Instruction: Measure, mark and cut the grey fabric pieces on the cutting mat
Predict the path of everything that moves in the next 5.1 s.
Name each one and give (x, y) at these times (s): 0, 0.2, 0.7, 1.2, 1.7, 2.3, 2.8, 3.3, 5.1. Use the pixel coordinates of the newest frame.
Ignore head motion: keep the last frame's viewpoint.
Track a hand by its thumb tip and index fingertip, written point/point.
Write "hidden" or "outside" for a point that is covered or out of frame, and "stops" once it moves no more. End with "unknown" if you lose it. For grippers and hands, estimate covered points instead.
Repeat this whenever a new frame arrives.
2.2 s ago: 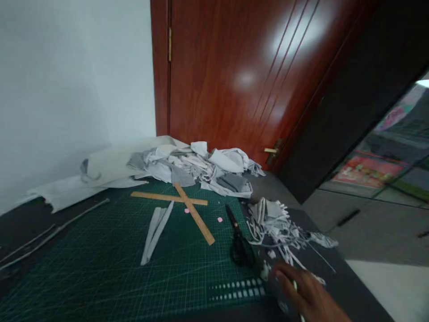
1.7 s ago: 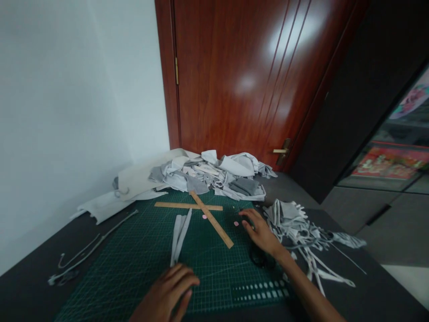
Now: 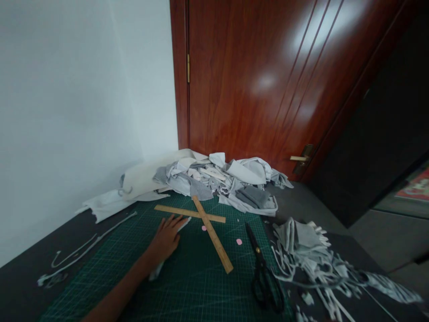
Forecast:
wooden ruler: (212, 233) (211, 231) (209, 225) (207, 230) (219, 249) stops
large grey fabric piece: (186, 181) (186, 181) (185, 182) (181, 174) (214, 199) (229, 171) (226, 212) (215, 254) (176, 184)
narrow folded grey fabric strip: (166, 249) (137, 239) stops
left hand: (173, 234)/(186, 218) (182, 205)/(187, 201) (198, 190)/(194, 187) (187, 143)/(189, 152) (219, 127)/(216, 138) (198, 84)/(196, 94) (164, 187)/(177, 196) (159, 284)/(173, 271) outside

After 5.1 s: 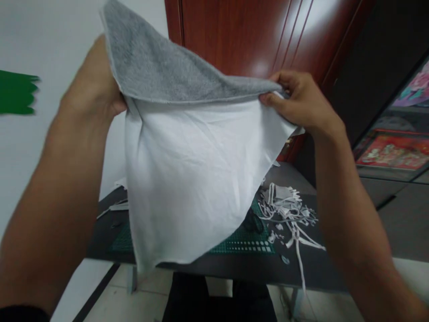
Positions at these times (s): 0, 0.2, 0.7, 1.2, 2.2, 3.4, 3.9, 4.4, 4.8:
wooden ruler: (219, 195) (219, 195) (219, 195) (229, 200) (214, 186) (238, 183) stops
large grey fabric piece: (191, 152) (175, 182) (175, 222) (170, 222) (173, 224) (181, 205) (181, 202) (177, 200) (176, 200)
small square grey fabric piece: (282, 194) (282, 194) (282, 194) (282, 194) (282, 194) hidden (310, 163) (252, 183) (231, 197)
black scissors: (252, 218) (252, 218) (252, 218) (247, 198) (256, 197) stops
left hand: (126, 47)/(150, 59) (156, 93)/(149, 100) (205, 185)/(210, 183) (205, 230)/(211, 215) (207, 213)/(209, 202) (223, 195)/(229, 188) (220, 217)/(227, 208) (224, 184)/(229, 184) (219, 196)/(225, 195)
right hand: (263, 92)/(263, 97) (230, 137)/(231, 145) (227, 210)/(227, 213) (244, 207)/(245, 198) (226, 198)/(222, 192) unknown

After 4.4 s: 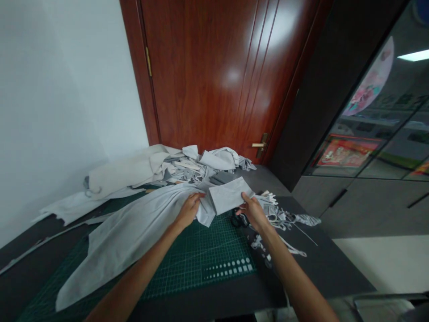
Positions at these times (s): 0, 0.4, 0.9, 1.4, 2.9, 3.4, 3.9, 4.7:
wooden ruler: (217, 194) (217, 194) (217, 194) (217, 194) (203, 189) (192, 237) (195, 236) (200, 230)
large grey fabric piece: (137, 228) (132, 231) (132, 231) (134, 227) (83, 228) stops
small square grey fabric piece: (230, 195) (207, 214) (201, 238) (194, 246) (190, 263) (198, 260) (197, 264) (197, 264)
left hand: (200, 198)/(207, 196) (193, 216)/(202, 211) (194, 219)/(194, 220) (175, 215)/(181, 215) (194, 260)/(200, 239) (198, 261)/(208, 251) (183, 259)/(196, 240) (189, 233)/(196, 230)
right hand: (241, 191)/(240, 194) (216, 214)/(214, 214) (222, 215)/(218, 211) (208, 234)/(203, 231) (221, 199)/(222, 196) (226, 232)/(222, 228) (229, 233)/(225, 226) (214, 234)/(211, 229)

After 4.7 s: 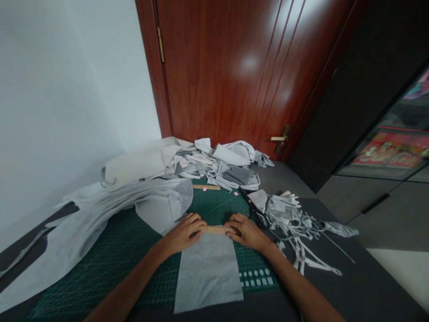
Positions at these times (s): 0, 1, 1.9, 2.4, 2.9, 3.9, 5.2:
wooden ruler: (213, 230) (209, 231) (207, 230) (210, 230) (209, 231) (212, 232) (222, 224)
pink tailor's chalk: (236, 193) (236, 193) (236, 193) (236, 193) (237, 190) (220, 215) (210, 219)
left hand: (201, 231)/(208, 228) (193, 233)/(196, 233) (188, 226)/(193, 224) (200, 228)/(203, 230) (196, 219)/(197, 221) (199, 229)/(200, 228) (204, 220)/(206, 220)
right hand: (227, 234)/(224, 228) (233, 231)/(227, 227) (230, 228)/(224, 223) (230, 223)/(225, 219) (231, 196)/(234, 190) (218, 213)/(219, 214) (210, 216)/(210, 216)

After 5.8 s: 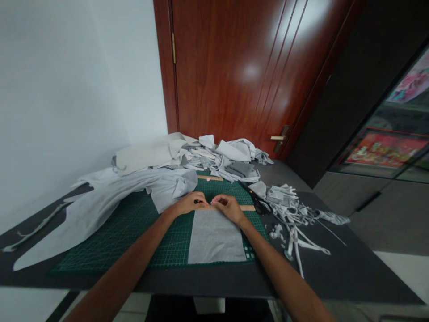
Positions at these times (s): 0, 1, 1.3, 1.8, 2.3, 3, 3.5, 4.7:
pink tailor's chalk: (212, 205) (196, 210) (196, 210) (197, 209) (201, 209) (210, 209) (218, 208) (237, 208)
right hand: (212, 201)/(212, 203) (197, 209)/(195, 211) (197, 210)/(196, 212) (199, 209)/(197, 210) (202, 210)/(200, 209) (211, 209)/(209, 209) (219, 208)/(217, 208) (237, 209)/(236, 209)

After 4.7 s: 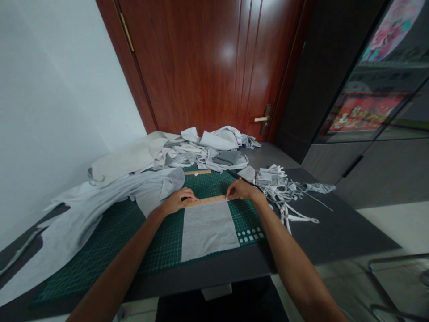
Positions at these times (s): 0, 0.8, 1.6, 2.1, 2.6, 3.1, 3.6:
pink tailor's chalk: (227, 199) (197, 202) (186, 207) (191, 206) (201, 204) (213, 200) (226, 198)
right hand: (228, 200)/(227, 199) (199, 201)/(198, 202) (188, 208)/(186, 208) (194, 206)/(191, 207) (203, 203)/(201, 204) (216, 202)/(213, 202) (228, 200)/(226, 200)

